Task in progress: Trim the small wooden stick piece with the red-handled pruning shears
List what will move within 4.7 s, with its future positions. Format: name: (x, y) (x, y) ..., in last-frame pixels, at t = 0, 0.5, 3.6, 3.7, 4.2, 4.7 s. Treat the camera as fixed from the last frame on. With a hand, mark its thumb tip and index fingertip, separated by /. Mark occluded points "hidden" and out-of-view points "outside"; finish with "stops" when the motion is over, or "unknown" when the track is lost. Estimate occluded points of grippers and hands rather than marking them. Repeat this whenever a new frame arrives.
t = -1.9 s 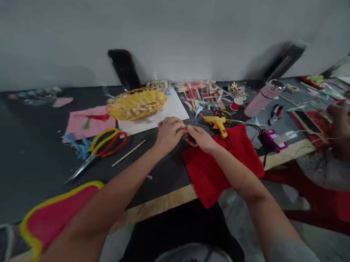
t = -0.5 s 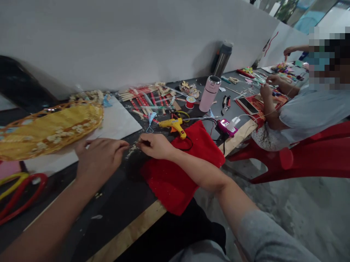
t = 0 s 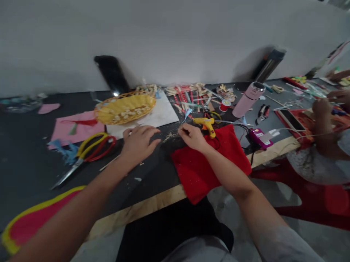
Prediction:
red-handled pruning shears: (263, 113) (263, 113) hidden hidden (259, 106) (157, 148)
left hand: (158, 138)/(160, 134) (146, 152)/(152, 146) (147, 170)/(155, 161) (148, 172)/(156, 164) (149, 178)/(158, 164) (158, 162)/(160, 155)
right hand: (179, 131)/(182, 136) (177, 133)/(173, 135) unknown

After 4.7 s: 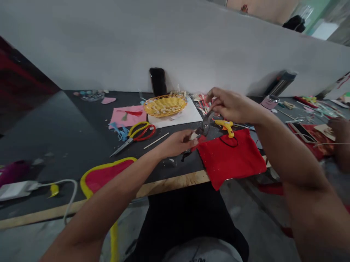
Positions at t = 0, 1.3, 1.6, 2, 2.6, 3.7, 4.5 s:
red-handled pruning shears: (203, 127) (178, 117) (180, 123) (179, 123) (188, 121) (187, 132) (185, 136)
left hand: (198, 141)/(196, 139) (180, 123)/(180, 124) (179, 131)/(182, 131) (179, 133)/(184, 132) (182, 133)/(189, 131) (171, 124)/(172, 127) (171, 128)/(173, 128)
right hand: (216, 109)/(205, 102) (195, 131)/(189, 127) (190, 131)/(185, 131) (183, 139)/(183, 134) (188, 136)/(195, 137) (194, 138)/(189, 136) (193, 140)/(188, 140)

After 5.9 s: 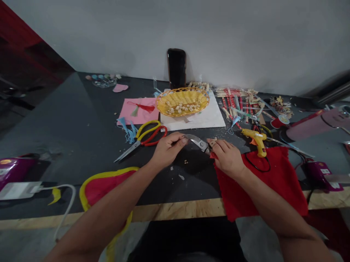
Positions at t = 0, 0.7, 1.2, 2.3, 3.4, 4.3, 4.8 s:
red-handled pruning shears: (205, 147) (211, 138) (223, 128) (202, 146) (202, 149) (215, 135) (214, 134)
left hand: (188, 140)/(188, 145) (189, 139)/(187, 137) (187, 137)/(186, 136) (188, 140)/(185, 138) (189, 143)/(187, 142) (187, 138)/(185, 137) (188, 139)/(186, 136)
right hand: (214, 152)/(206, 140) (214, 144)/(219, 145) (223, 143)/(215, 140) (213, 156)/(206, 154) (212, 159)/(204, 140) (215, 145)/(214, 136) (216, 145)/(217, 142)

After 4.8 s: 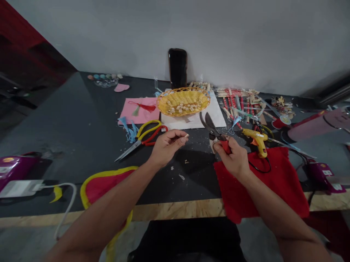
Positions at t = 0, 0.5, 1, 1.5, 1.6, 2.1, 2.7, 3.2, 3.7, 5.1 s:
red-handled pruning shears: (215, 134) (208, 144) (202, 146) (202, 147) (201, 147) (203, 150) (205, 148) (205, 149) (205, 149) (207, 154)
small wooden stick piece: (186, 136) (187, 136) (185, 139) (185, 142) (185, 142) (185, 143) (187, 143) (188, 144) (189, 144) (190, 148)
left hand: (188, 138)/(187, 136) (188, 139)/(187, 137) (190, 141)/(186, 138) (190, 142)/(187, 140) (191, 142)/(187, 141) (194, 146)/(190, 143) (193, 144)/(190, 145) (192, 146)/(189, 149) (192, 146)/(188, 149) (191, 151)/(187, 157)
right hand: (216, 145)/(218, 143) (209, 156)/(206, 150) (208, 155)/(208, 148) (206, 157)/(206, 148) (206, 157)/(206, 144) (208, 158)/(204, 138) (215, 156)/(209, 142) (214, 158)/(208, 141) (214, 157)/(207, 141) (214, 159)/(208, 149)

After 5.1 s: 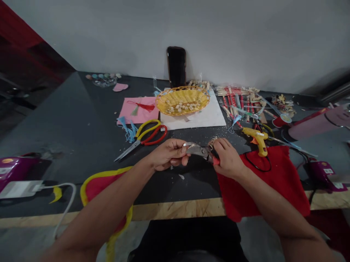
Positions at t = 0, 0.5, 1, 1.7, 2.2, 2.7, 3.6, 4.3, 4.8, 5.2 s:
red-handled pruning shears: (206, 153) (205, 148) (205, 150) (210, 143) (211, 144) (208, 144) (203, 145) (202, 148) stops
small wooden stick piece: (189, 148) (189, 144) (189, 146) (193, 148) (190, 145) (189, 141) (185, 138) stops
left hand: (190, 150)/(186, 156) (195, 147)/(189, 145) (192, 149)/(187, 150) (195, 150)/(191, 153) (193, 148)/(190, 151) (192, 145)/(189, 147) (189, 140)/(189, 140) (191, 143)/(191, 142) (190, 143)/(191, 142) (190, 142)/(190, 145)
right hand: (214, 158)/(207, 148) (215, 153)/(211, 143) (216, 157)/(207, 144) (219, 150)/(214, 143) (213, 147)/(218, 148) unknown

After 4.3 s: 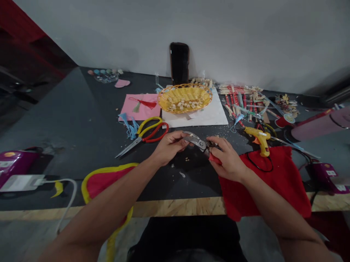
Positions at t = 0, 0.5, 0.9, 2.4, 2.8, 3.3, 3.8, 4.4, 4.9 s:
left hand: (193, 141)/(193, 140) (192, 141)/(193, 140) (192, 140)/(192, 143) (193, 141)/(195, 145) (194, 144)/(194, 147) (193, 142)/(192, 145) (193, 141)/(193, 145) (194, 143)/(192, 148) (196, 145)/(191, 153)
right hand: (213, 159)/(207, 155) (214, 158)/(207, 155) (213, 159)/(208, 156) (209, 159)/(206, 138) (210, 160)/(204, 140) (209, 157)/(208, 145) (212, 159)/(208, 153) (208, 160)/(206, 149) (211, 159)/(203, 145)

